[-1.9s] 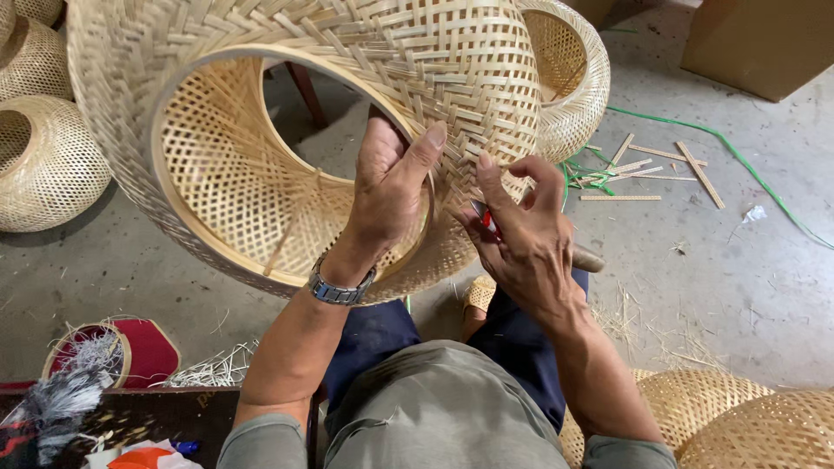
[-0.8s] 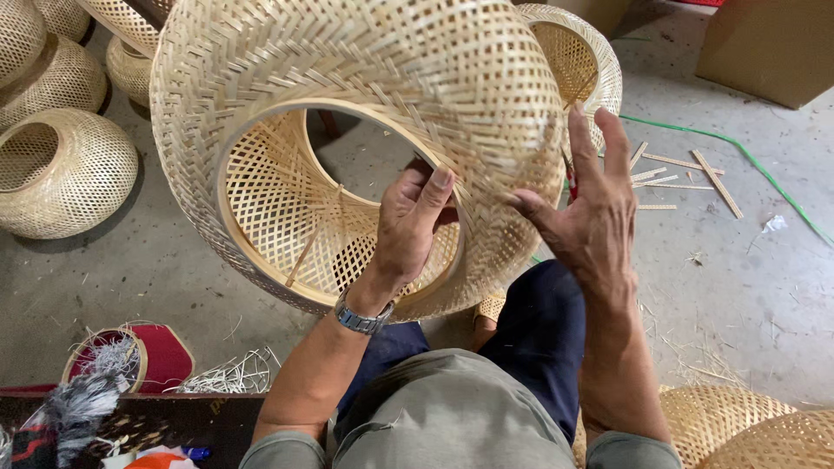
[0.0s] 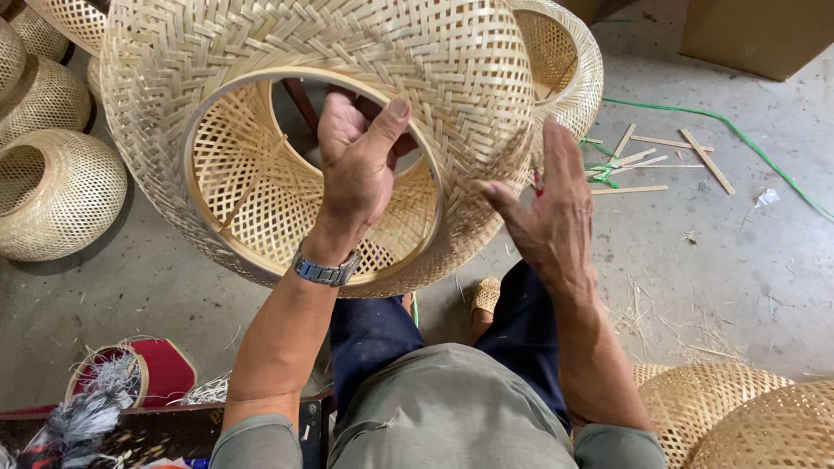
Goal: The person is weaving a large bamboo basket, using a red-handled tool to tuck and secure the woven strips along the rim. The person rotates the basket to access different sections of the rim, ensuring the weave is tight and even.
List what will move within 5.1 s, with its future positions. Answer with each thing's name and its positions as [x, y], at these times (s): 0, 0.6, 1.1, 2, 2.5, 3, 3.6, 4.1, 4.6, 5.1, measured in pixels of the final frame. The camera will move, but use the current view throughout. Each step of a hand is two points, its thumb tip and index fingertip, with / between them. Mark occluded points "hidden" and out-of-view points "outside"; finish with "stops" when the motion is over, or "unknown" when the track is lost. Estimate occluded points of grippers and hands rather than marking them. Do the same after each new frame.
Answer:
large woven bamboo basket: [319, 124] [294, 116] [298, 120] [299, 130] [335, 137] [360, 141] [339, 140] [282, 160] [293, 159] [305, 151]
red and wooden-handled tool: [541, 191] [547, 223] [546, 188] [552, 217] [555, 212] [568, 231] [538, 256] [491, 262] [545, 234] [493, 199]
left hand: [397, 107]/[381, 113] [307, 134]/[300, 116] [299, 152]/[295, 130] [329, 155]/[321, 134] [382, 170]/[378, 150] [428, 198]/[418, 161] [389, 131]/[399, 130] [415, 181]/[382, 165] [430, 183]/[403, 155] [470, 212]/[454, 182]
right hand: [479, 189]/[550, 121] [535, 153]/[521, 121] [495, 148]/[487, 111] [542, 135]/[531, 106] [501, 202]/[526, 101] [525, 237]/[562, 127] [513, 245]/[531, 170] [470, 250]/[473, 188] [506, 204]/[530, 161] [426, 205]/[461, 145]

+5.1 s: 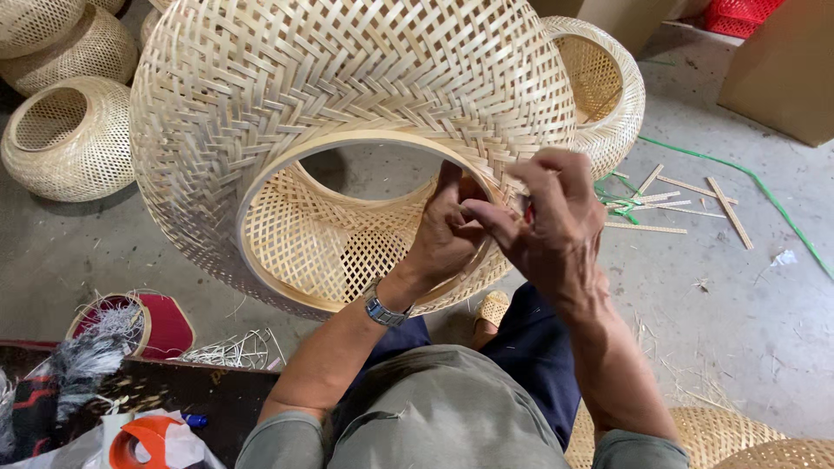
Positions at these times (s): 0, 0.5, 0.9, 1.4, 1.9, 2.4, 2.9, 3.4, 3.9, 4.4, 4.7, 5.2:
large woven bamboo basket: [354, 137] [376, 145] [391, 144] [360, 130] [370, 130] [391, 125] [399, 125] [425, 130] [406, 133] [405, 141] [421, 133] [441, 154]
red and wooden-handled tool: [534, 215] [526, 217] [532, 212] [522, 245] [522, 250] [527, 253] [533, 258] [542, 264] [524, 283] [558, 276] [555, 279] [518, 322]
left hand: [502, 224]/[493, 192] [491, 238]/[496, 187] [393, 122]/[411, 113] [441, 135]/[448, 155] [414, 157]/[424, 194] [428, 128]/[441, 125] [319, 190]/[337, 178] [432, 120]/[432, 110] [449, 119]/[454, 109] [473, 137]/[485, 149] [499, 135]/[510, 143] [515, 113]/[527, 111]
right hand: [465, 209]/[513, 157] [487, 187]/[501, 183] [505, 183]/[521, 181] [490, 217]/[507, 213] [502, 225]/[510, 222] [509, 226]/[519, 226] [516, 228]/[525, 229] [525, 235]/[534, 245] [501, 261]/[511, 267] [527, 248]/[549, 239] [525, 252]/[535, 247] [470, 313]/[476, 277]

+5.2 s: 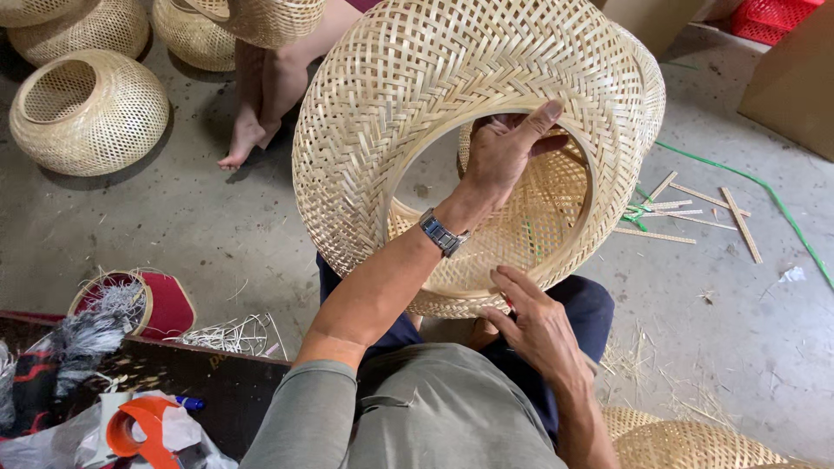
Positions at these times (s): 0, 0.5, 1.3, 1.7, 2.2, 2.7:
large woven bamboo basket: [469, 150] [462, 164] [463, 159] [491, 150] [495, 157] [493, 169]
red and wooden-handled tool: [534, 323] [526, 336] [513, 329] [518, 325] [536, 325] [546, 322]
left hand: [550, 112]/[561, 112] [540, 107]/[547, 109] [546, 113]/[552, 113] [540, 117]/[547, 116] [508, 92]/[511, 102] [503, 72]/[510, 83]
right hand: [487, 312]/[495, 276] [475, 318]/[484, 297] [464, 312]/[473, 296] [471, 309]/[476, 286] [478, 309]/[488, 291] [478, 311]/[493, 289]

